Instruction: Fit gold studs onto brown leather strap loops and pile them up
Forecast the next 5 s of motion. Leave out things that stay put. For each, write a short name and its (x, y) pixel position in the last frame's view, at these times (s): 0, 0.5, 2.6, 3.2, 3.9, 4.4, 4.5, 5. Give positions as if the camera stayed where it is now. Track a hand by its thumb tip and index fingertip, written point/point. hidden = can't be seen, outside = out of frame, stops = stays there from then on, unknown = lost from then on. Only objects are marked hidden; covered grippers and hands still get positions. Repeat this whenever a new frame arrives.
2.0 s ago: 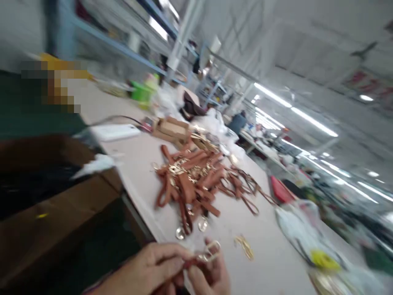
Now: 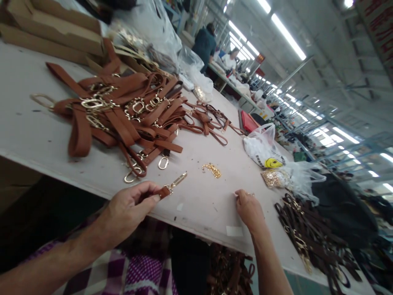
brown leather strap loop with gold clasp: hidden hidden hidden hidden (111, 97) (147, 110) (160, 130) (180, 181)
left hand: (164, 196)/(165, 199) (168, 197)/(169, 202) (147, 157)/(150, 154) (118, 105)/(109, 104) (113, 108)/(109, 112) (129, 128)/(139, 124) (139, 141)/(151, 140) (175, 199)/(187, 185)
right hand: (238, 198)/(234, 195) (203, 199)/(208, 195) unknown

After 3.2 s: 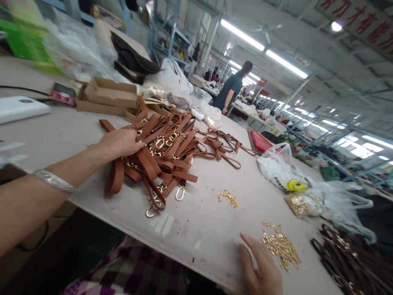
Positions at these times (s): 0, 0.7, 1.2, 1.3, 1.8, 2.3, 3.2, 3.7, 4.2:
brown leather strap loop with gold clasp: hidden (142, 139) (171, 150) (181, 167) (199, 215) (201, 218) (205, 218) (200, 214) (193, 209)
left hand: (146, 144)/(140, 143) (143, 148)/(140, 151) (157, 168)/(164, 162) (164, 180)/(173, 176) (196, 237)/(206, 219) (187, 242)/(204, 223) (200, 239)/(203, 227) unknown
right hand: (244, 249)/(240, 240) (220, 199)/(218, 199) (212, 213)/(211, 215) (207, 218)/(205, 218) (201, 231)/(197, 229) (199, 237)/(196, 235) (244, 239)/(246, 231) unknown

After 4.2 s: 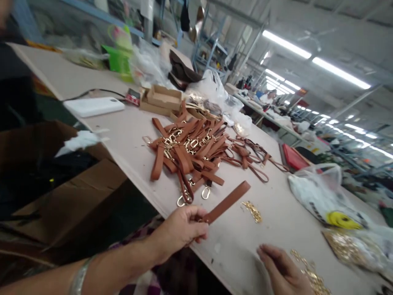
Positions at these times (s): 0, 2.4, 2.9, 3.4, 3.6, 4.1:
brown leather strap loop with gold clasp: hidden hidden (163, 125) (166, 127) (164, 115) (190, 134)

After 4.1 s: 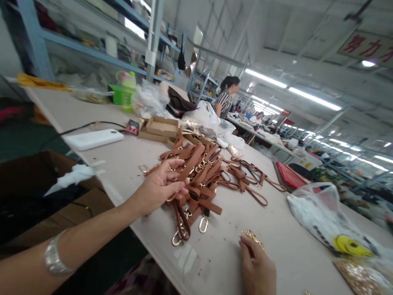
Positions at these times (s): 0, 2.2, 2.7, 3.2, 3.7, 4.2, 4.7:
brown leather strap loop with gold clasp: (187, 168) hidden (249, 269) (250, 275) (252, 280) (258, 282) (255, 283)
small gold stud: hidden hidden (231, 285) (229, 285) (234, 289) (238, 294) outside
right hand: (241, 242)/(240, 238) outside (237, 294)/(235, 290) (236, 292)/(234, 290) (236, 292)/(247, 288) outside/(243, 294) outside

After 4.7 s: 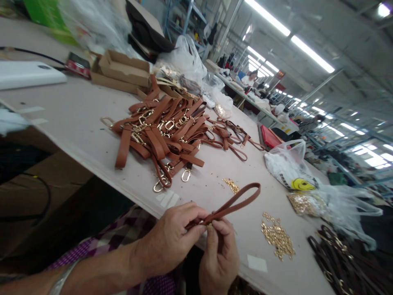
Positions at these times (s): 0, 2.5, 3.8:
brown leather strap loop with gold clasp: (123, 147) (135, 143) (210, 209)
left hand: (200, 227)/(214, 225) (131, 133)/(136, 132) (199, 214)/(209, 209)

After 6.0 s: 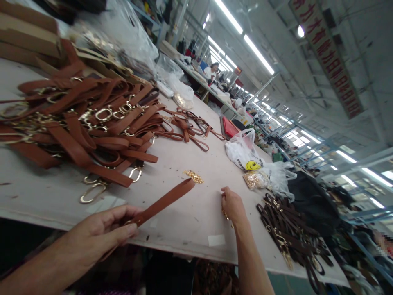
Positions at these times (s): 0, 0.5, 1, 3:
small gold stud: hidden (174, 217) (143, 222) hidden
left hand: (147, 226)/(147, 219) (143, 221)/(145, 221) (134, 225)/(145, 223) outside
right hand: (227, 197)/(222, 191) (178, 218)/(183, 212) (151, 226)/(146, 225) unknown

